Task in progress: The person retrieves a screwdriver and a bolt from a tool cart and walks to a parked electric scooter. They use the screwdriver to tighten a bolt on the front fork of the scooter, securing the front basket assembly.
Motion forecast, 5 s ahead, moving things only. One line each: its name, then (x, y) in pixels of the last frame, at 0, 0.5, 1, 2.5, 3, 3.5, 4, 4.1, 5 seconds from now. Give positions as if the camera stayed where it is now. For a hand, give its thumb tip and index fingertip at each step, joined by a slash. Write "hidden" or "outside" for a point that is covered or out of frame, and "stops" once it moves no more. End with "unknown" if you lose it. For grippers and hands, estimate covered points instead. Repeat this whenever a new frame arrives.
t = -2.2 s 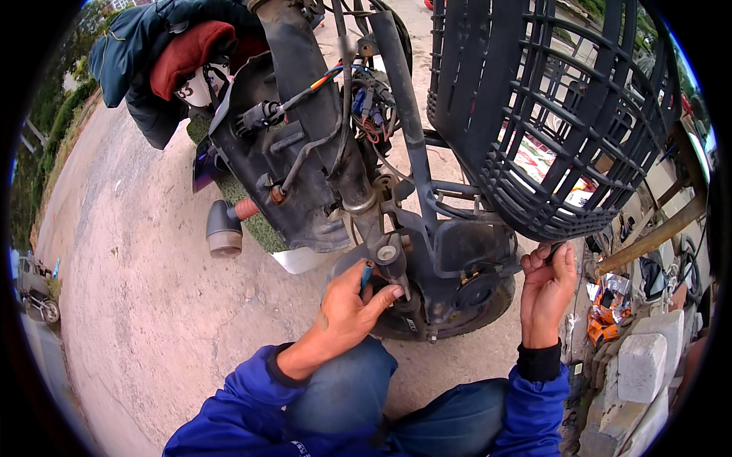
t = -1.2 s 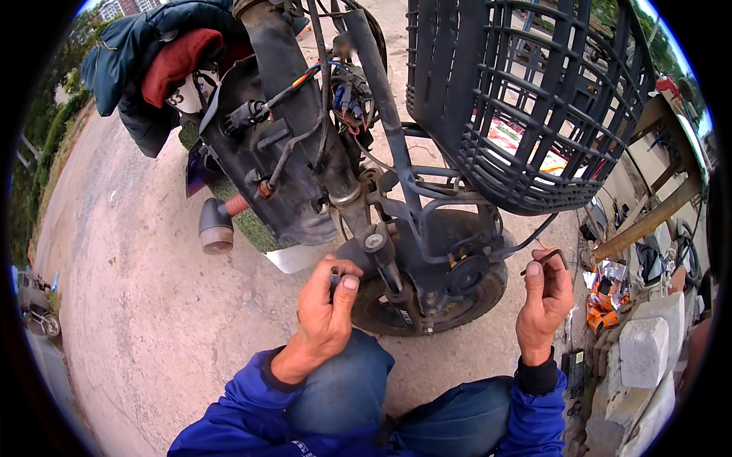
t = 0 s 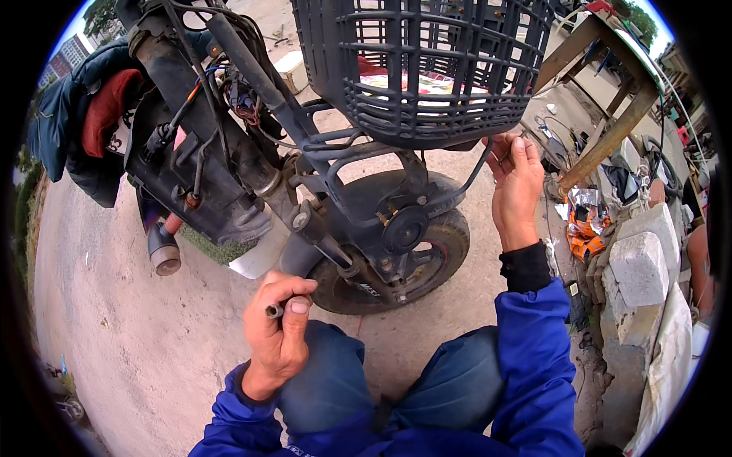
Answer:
blue L-shaped socket wrench: (278, 310) (314, 320) (316, 406) hidden hidden hidden hidden hidden (593, 362)
dark metal hex key: (459, 149) (483, 135) (490, 153) hidden hidden hidden (567, 418) (588, 391) hidden
black scooter basket and front steering assembly: (423, 69) (398, 68) (386, 74) (320, 124) (271, 213) (146, 328) (174, 383) (172, 390) (206, 434)
left hand: (301, 297)/(306, 286) (327, 304)/(332, 291) (298, 338)/(290, 305) unknown
right hand: (519, 137)/(506, 136) (476, 142)/(462, 142) (488, 161)/(471, 164) (451, 299)/(442, 294) (403, 348)/(386, 347) (378, 418)/(364, 417) (565, 428)/(551, 426) (588, 405)/(573, 401) (665, 263)/(647, 263)

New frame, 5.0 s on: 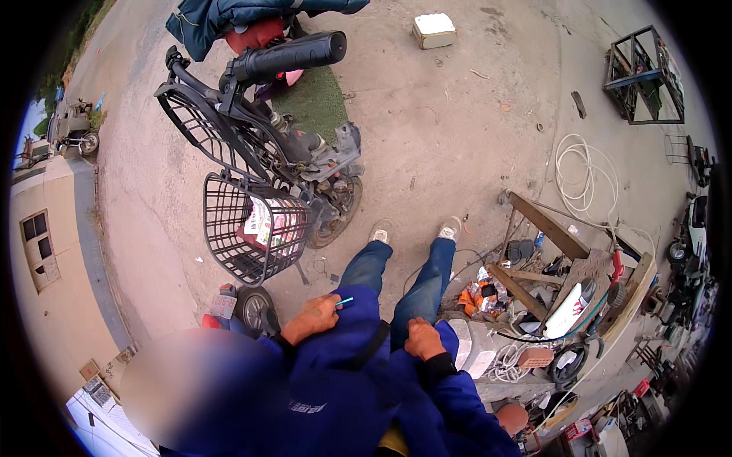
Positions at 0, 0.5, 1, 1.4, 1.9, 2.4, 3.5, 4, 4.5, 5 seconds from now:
blue L-shaped socket wrench: (344, 302) (363, 353) (360, 370) (387, 255) (411, 191) (416, 214) stops
dark metal hex key: hidden hidden hidden hidden (344, 177) (323, 182) hidden hidden hidden hidden
left hand: (335, 313)/(337, 307) (364, 365)/(361, 358) (357, 375)/(360, 365) (381, 260)/(380, 259) (402, 194)/(401, 193) (369, 206)/(365, 207) (300, 196)/(295, 191) (302, 204)/(301, 199) (311, 217)/(303, 210) (313, 217)/(307, 207)
right hand: (411, 339)/(410, 327) (459, 358)/(453, 357) (450, 355)/(451, 353) (410, 231)/(410, 228) (351, 174)/(347, 175) (331, 177)/(325, 178) (314, 170)/(308, 169) (324, 163)/(322, 162) (321, 165)/(323, 169) (328, 164)/(327, 169)

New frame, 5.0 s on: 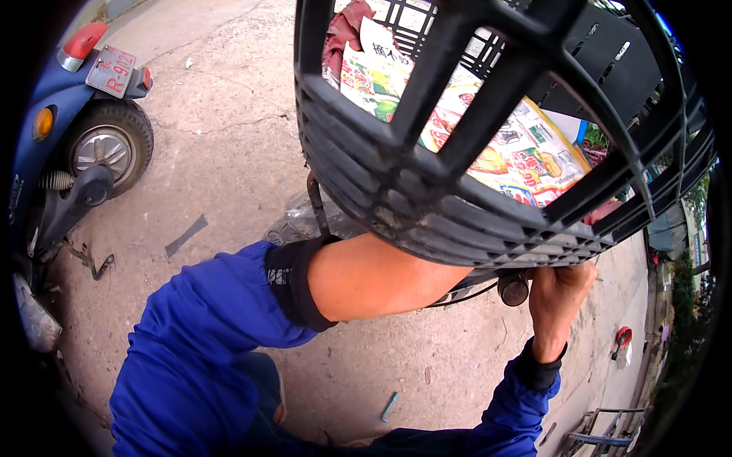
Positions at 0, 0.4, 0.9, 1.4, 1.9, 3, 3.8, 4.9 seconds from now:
blue L-shaped socket wrench: (390, 406) (390, 406) (390, 406) (390, 406) (390, 406) (390, 406) hidden (534, 237)
left hand: (450, 259)/(490, 232) (447, 253)/(483, 225) (442, 249)/(478, 223) (451, 233)/(486, 211) (419, 172)/(447, 146) (453, 153)/(453, 141) (443, 160)/(452, 142) (444, 171)/(449, 160)
right hand: (549, 250)/(538, 250) (539, 255)/(539, 245) (539, 252)/(541, 247) (534, 238)/(539, 228) (554, 238)/(560, 226) (494, 338)/(507, 334) (377, 400)/(376, 396) (527, 248)/(541, 232)

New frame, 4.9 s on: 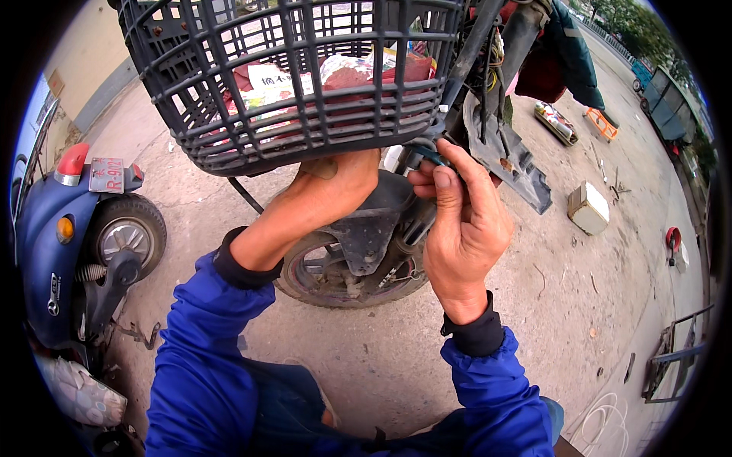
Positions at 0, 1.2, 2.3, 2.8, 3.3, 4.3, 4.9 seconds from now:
blue L-shaped socket wrench: (428, 153) hidden (389, 159) (410, 156) (403, 148) (378, 171) (387, 176)
left hand: (363, 143)/(365, 132) (377, 156)/(374, 136) (347, 160)/(353, 144) (364, 147)/(381, 124) (373, 151)/(382, 136) (364, 162)/(383, 135) (391, 169)/(401, 148)
right hand: (439, 168)/(443, 147) (405, 179)/(406, 138) (394, 211)/(400, 174) (404, 203)/(413, 169) (404, 170)/(409, 148) (369, 210)/(382, 187) (400, 206)/(401, 177)

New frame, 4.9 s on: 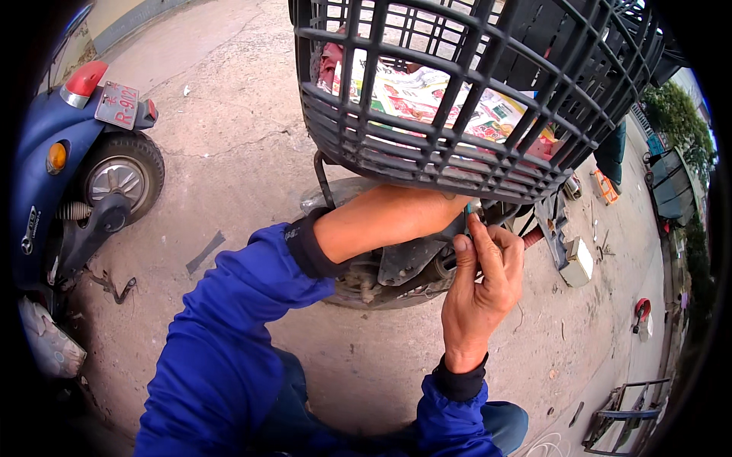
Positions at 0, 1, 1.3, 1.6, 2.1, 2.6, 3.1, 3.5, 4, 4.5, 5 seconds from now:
blue L-shaped socket wrench: (468, 211) hidden hidden hidden (436, 220) (471, 233) (503, 236) (505, 242) (518, 245) stops
left hand: (457, 198)/(471, 181) (451, 218)/(469, 200) (439, 198)/(441, 189) (429, 202)/(442, 183) (423, 175)/(442, 144) (455, 179)/(484, 154) (468, 189)/(485, 167) (462, 195)/(476, 172) (462, 208)/(475, 186) (463, 212)/(484, 186) (450, 215)/(482, 183)
right hand: (465, 239)/(478, 215) (443, 247)/(458, 227) (426, 243)/(448, 222) (426, 243)/(446, 224) (425, 236)/(448, 220) (475, 267)/(485, 257) (525, 283)/(527, 264) (533, 285)/(533, 267) (549, 288)/(548, 268) stops

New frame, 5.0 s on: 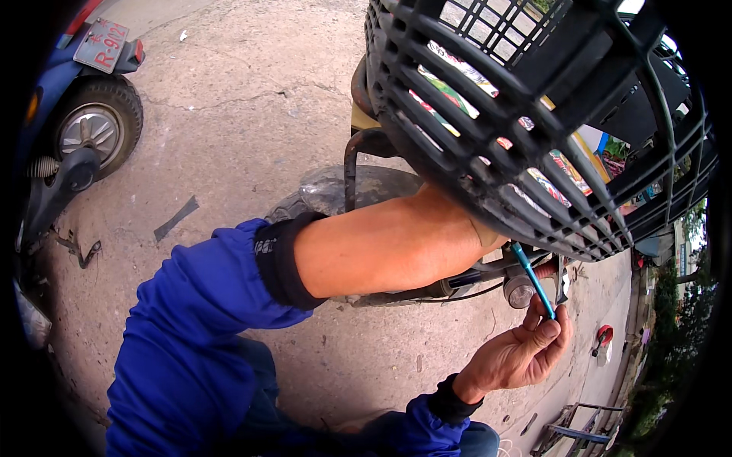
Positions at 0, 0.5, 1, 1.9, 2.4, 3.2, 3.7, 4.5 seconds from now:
blue L-shaped socket wrench: (533, 280) (534, 281) (546, 279) (542, 265) (554, 243) (551, 240) (552, 258) hidden
left hand: (498, 254)/(542, 226) (496, 245)/(521, 212) (505, 196)/(524, 174) (475, 175)/(505, 168) (479, 168)/(484, 167) (486, 170)/(491, 169) (486, 176)/(498, 168) (459, 187)/(470, 171)
right hand: (557, 329)/(556, 307) (557, 332)/(559, 310) (566, 328)/(569, 309) (549, 296)/(565, 288) (545, 249)/(570, 254) (543, 247)/(571, 252) (536, 240)/(562, 251) (508, 236)/(521, 226)

